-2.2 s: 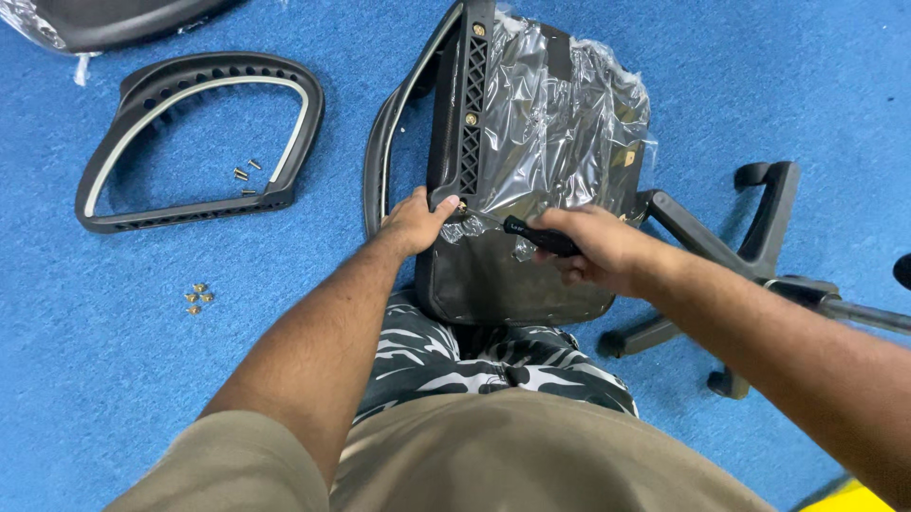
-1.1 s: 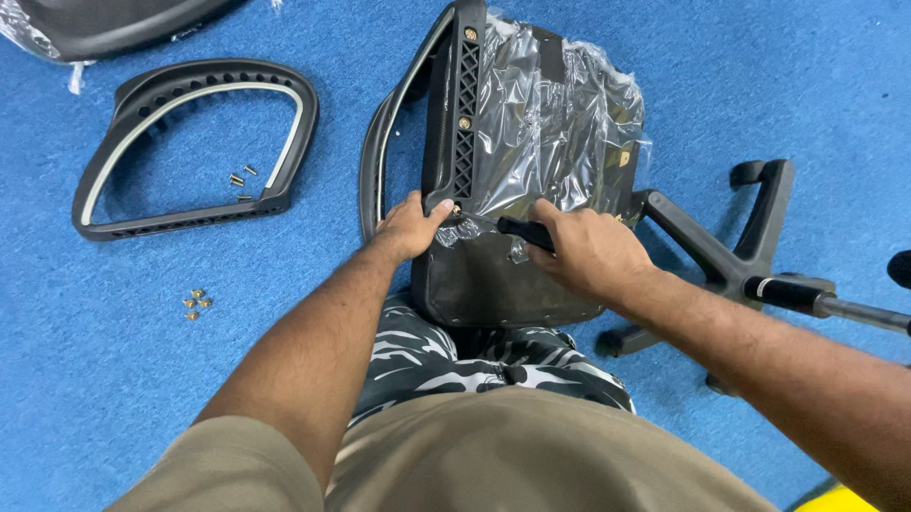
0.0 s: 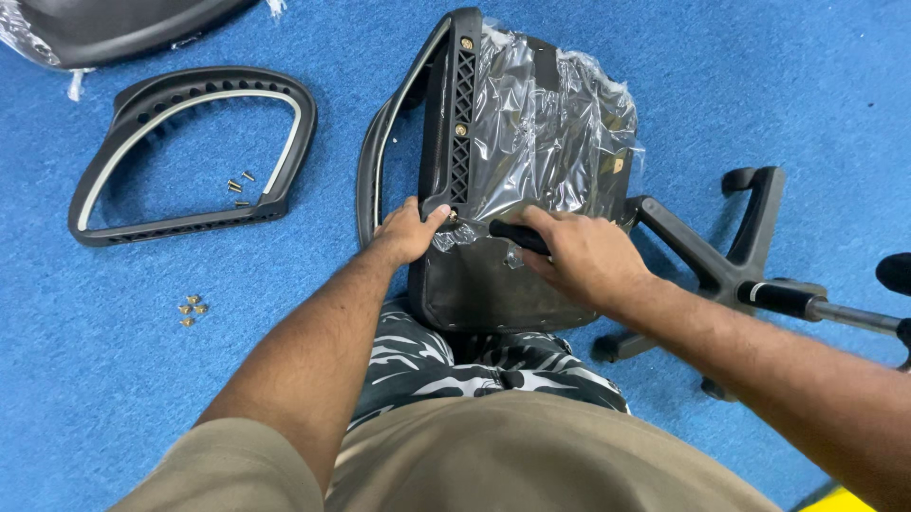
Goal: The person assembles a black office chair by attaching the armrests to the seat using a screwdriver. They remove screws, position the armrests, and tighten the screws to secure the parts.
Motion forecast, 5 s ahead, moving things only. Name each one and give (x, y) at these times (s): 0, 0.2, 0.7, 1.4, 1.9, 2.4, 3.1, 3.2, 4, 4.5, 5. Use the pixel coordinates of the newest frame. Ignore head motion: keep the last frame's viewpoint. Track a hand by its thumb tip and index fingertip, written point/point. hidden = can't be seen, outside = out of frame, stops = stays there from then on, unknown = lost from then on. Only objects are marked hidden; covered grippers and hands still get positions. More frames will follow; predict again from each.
right hand: (528, 244)/(542, 238) (528, 238)/(537, 240) (524, 250)/(534, 224) (529, 224)/(516, 252) (516, 239)/(534, 244) (524, 244)/(544, 238) (524, 234)/(535, 239) (528, 231)/(533, 246) (521, 252)/(528, 236) (520, 246)/(518, 253) (517, 235)/(505, 252)

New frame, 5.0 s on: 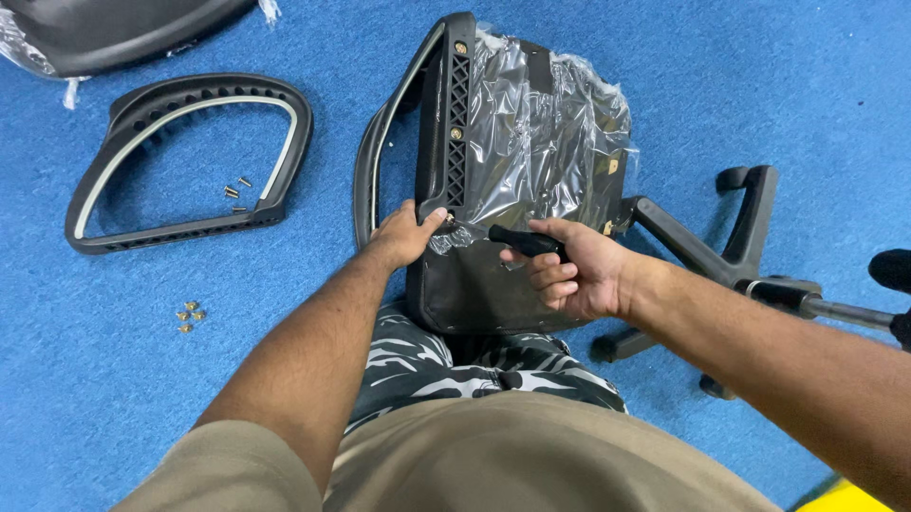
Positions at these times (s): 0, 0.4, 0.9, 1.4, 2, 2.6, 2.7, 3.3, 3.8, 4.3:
right hand: (514, 238)/(502, 256) (518, 253)/(526, 246) (519, 234)/(533, 263) (528, 230)/(516, 257) (518, 258)/(527, 237) (516, 259)/(530, 238) (521, 265)/(532, 235) (514, 265)/(527, 236) (517, 228)/(531, 254) (526, 220)/(521, 246)

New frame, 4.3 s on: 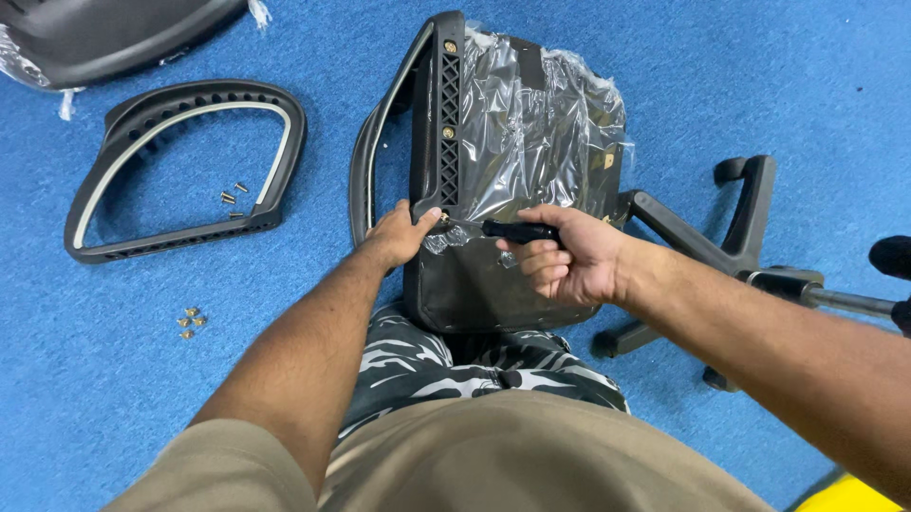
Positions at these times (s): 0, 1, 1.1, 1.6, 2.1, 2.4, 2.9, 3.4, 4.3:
right hand: (521, 216)/(516, 243) (513, 235)/(522, 255) (507, 254)/(521, 233) (520, 216)/(506, 245) (511, 217)/(515, 240) (517, 243)/(523, 259) (519, 224)/(508, 245) (512, 231)/(525, 250) (516, 224)/(510, 241)

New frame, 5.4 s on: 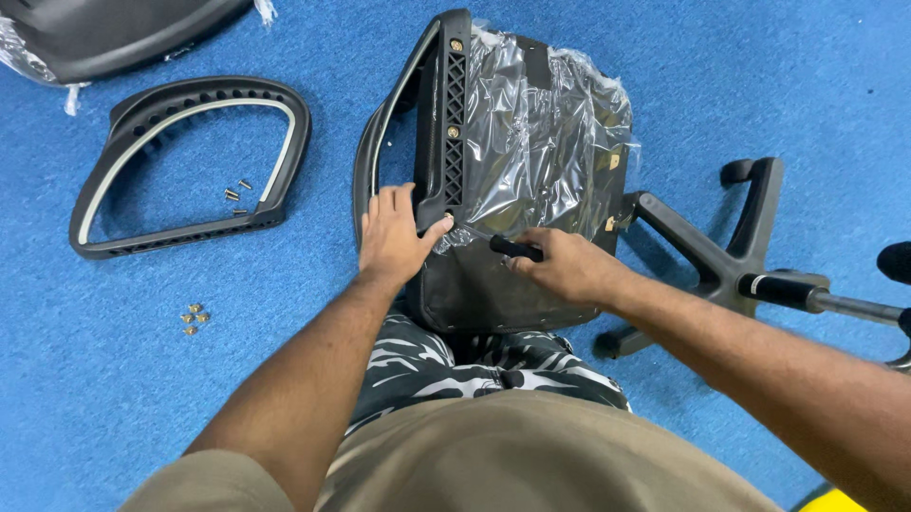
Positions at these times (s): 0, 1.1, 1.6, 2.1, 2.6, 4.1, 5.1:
black-handled screwdriver: (514, 249) (521, 251) (521, 238) (512, 245) (512, 242) (498, 232) (506, 230)
left hand: (447, 224)/(414, 188) (450, 212)/(450, 207) (428, 197)/(407, 179) (440, 209)/(411, 196) (438, 208)/(410, 196) (434, 206)/(420, 207) (433, 208)/(412, 206)
right hand: (511, 263)/(518, 243) (521, 267)/(528, 254) (525, 255)/(530, 251) (512, 258)/(521, 250) (513, 257)/(518, 256) (501, 238)/(512, 225) (510, 219)/(506, 241)

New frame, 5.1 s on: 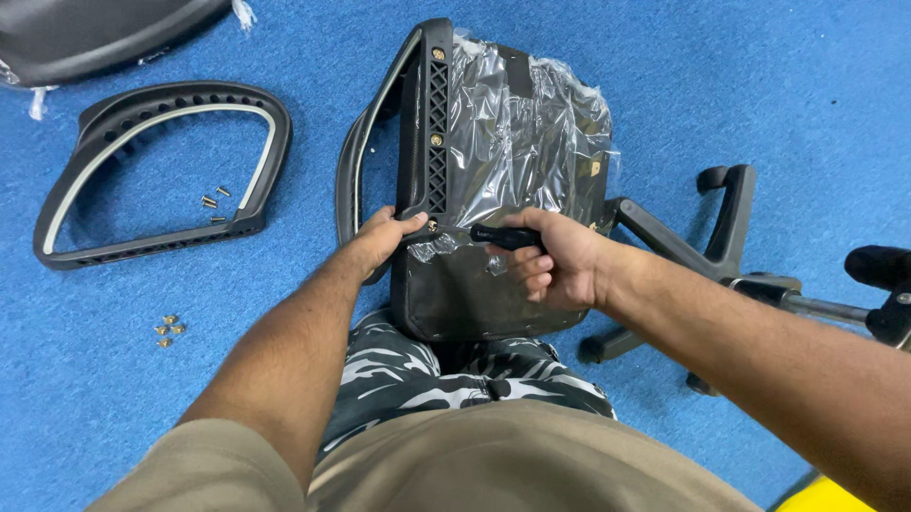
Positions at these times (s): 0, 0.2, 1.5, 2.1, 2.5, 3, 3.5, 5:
black-handled screwdriver: (498, 236) (496, 238) (494, 231) (504, 230) (492, 234) (431, 281) (416, 293) (516, 192)
brass screw: (433, 225) (434, 227) (433, 224) (442, 223) (400, 239) (327, 302) (303, 327) hidden
left hand: (424, 215)/(403, 213) (424, 217)/(403, 215) (430, 234)/(416, 196) (447, 228)/(442, 219) (401, 242)/(401, 226) (332, 309)/(327, 296) (316, 326)/(308, 321) (450, 190)/(408, 183)
right hand: (502, 226)/(499, 248) (504, 258)/(503, 230) (500, 252)/(506, 221) (510, 252)/(518, 220) (510, 236)/(507, 237) (448, 286)/(442, 280) (432, 306)/(430, 293) (530, 186)/(534, 186)

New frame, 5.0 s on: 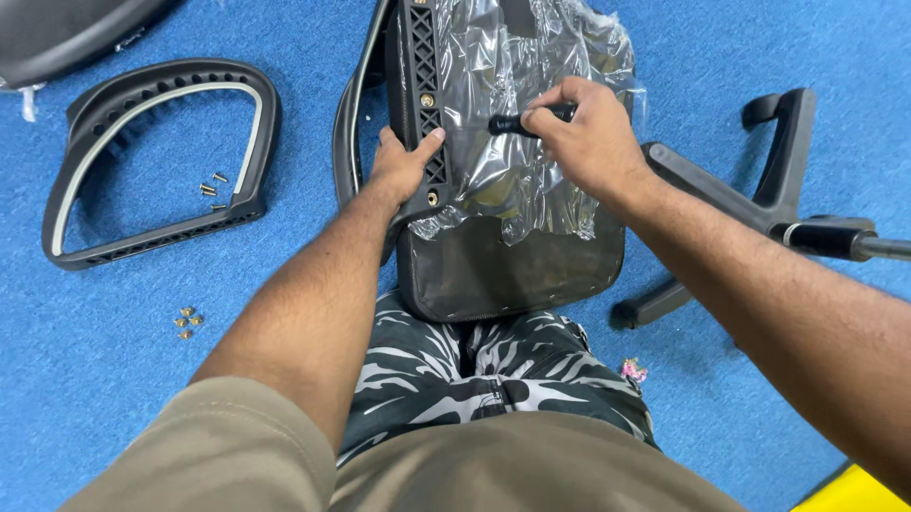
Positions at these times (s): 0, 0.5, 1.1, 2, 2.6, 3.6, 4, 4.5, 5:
black-handled screwdriver: (512, 124) (490, 88) (486, 113) (479, 139) (478, 107) (486, 102) (483, 98) (483, 92) (483, 100)
right hand: (529, 114)/(535, 114) (500, 86)/(510, 79) (493, 134)/(501, 103) (487, 171)/(491, 134) (480, 92)/(487, 115) (505, 126)/(508, 102) (491, 90)/(500, 113) (490, 94)/(498, 108) (501, 113)/(499, 94)

